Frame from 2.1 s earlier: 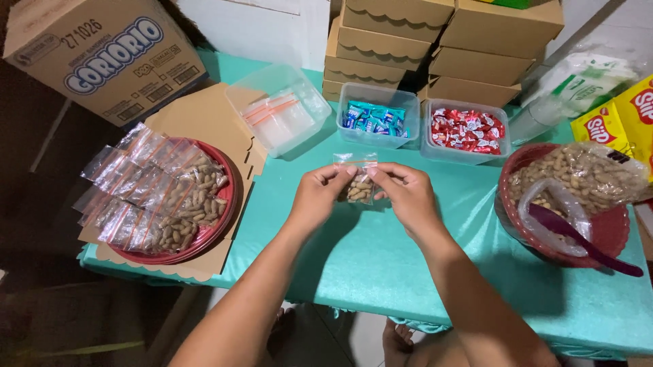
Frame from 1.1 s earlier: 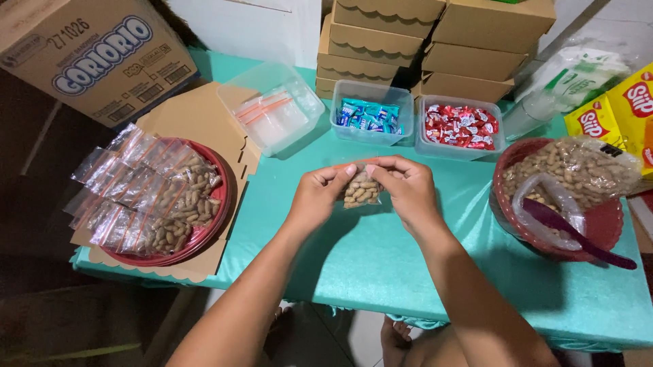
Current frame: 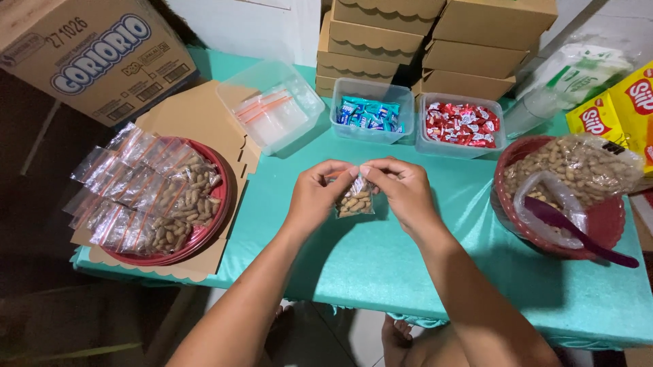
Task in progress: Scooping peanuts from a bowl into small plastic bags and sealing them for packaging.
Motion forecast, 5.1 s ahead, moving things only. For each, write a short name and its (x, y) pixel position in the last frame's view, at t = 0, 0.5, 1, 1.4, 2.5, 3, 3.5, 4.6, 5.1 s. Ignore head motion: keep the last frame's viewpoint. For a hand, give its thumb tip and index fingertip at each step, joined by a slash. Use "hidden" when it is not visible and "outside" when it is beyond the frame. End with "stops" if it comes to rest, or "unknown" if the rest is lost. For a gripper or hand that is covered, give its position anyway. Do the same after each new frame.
small clear zip bag of peanuts: (355, 196) (355, 196) (356, 181) (357, 178) (370, 179) (373, 190) (371, 184) (360, 166) (354, 159)
left hand: (358, 174)/(359, 169) (355, 174)/(358, 168) (348, 169)/(348, 164) (347, 161)/(349, 158) (342, 166)/(344, 163) (350, 178)/(354, 177) (343, 178)/(345, 177) (359, 184)/(354, 162) (357, 173)/(353, 161)
right hand: (362, 171)/(362, 167) (364, 171)/(363, 167) (378, 163)/(375, 160) (380, 160)/(378, 157) (359, 173)/(358, 161) (361, 178)/(361, 171) (371, 171)/(371, 166) (354, 180)/(360, 161) (359, 177)/(363, 156)

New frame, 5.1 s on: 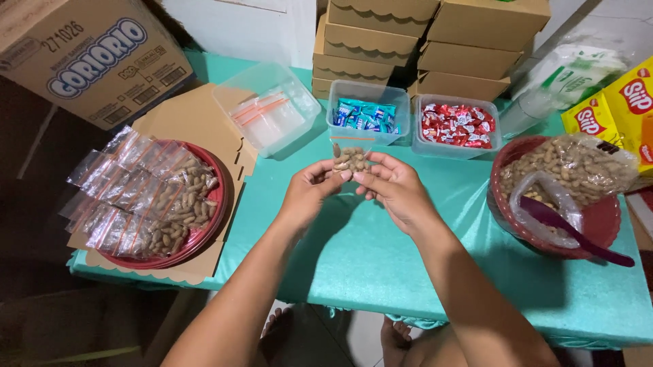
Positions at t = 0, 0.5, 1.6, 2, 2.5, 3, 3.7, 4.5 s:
small clear zip bag of peanuts: (351, 160) (355, 156) (345, 169) (347, 171) (347, 177) (348, 181) (344, 178) (351, 177)
left hand: (354, 173)/(351, 162) (353, 168)/(349, 161) (351, 167)/(349, 172) (353, 169)/(347, 179) (345, 175)/(345, 167) (350, 171)/(347, 167) (350, 165)/(348, 175) (351, 170)/(348, 182)
right hand: (356, 178)/(360, 157) (356, 171)/(355, 165) (353, 171)/(354, 166) (357, 173)/(354, 165) (351, 180)/(351, 167) (354, 173)/(350, 169) (349, 177)/(347, 166) (353, 171)/(352, 162)

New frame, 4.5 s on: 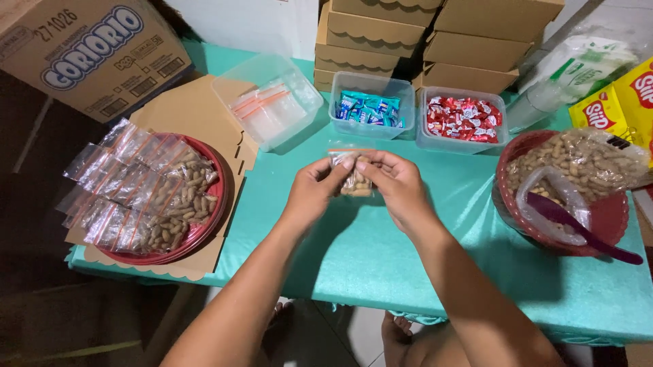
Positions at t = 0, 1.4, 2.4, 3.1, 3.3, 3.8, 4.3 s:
small clear zip bag of peanuts: (353, 172) (354, 160) (201, 178) (181, 211) (178, 217) (185, 219) (184, 218)
left hand: (353, 164)/(350, 177) (348, 169)/(342, 159) (338, 203)/(343, 204) (355, 207)/(357, 204) (363, 208)/(364, 205) (374, 230)/(367, 209) (372, 218)/(364, 197)
right hand: (355, 166)/(355, 156) (357, 168)/(370, 143) (215, 186)/(209, 153) (195, 215)/(183, 195) (187, 220)/(180, 206) (195, 227)/(199, 215) (197, 224)/(202, 228)

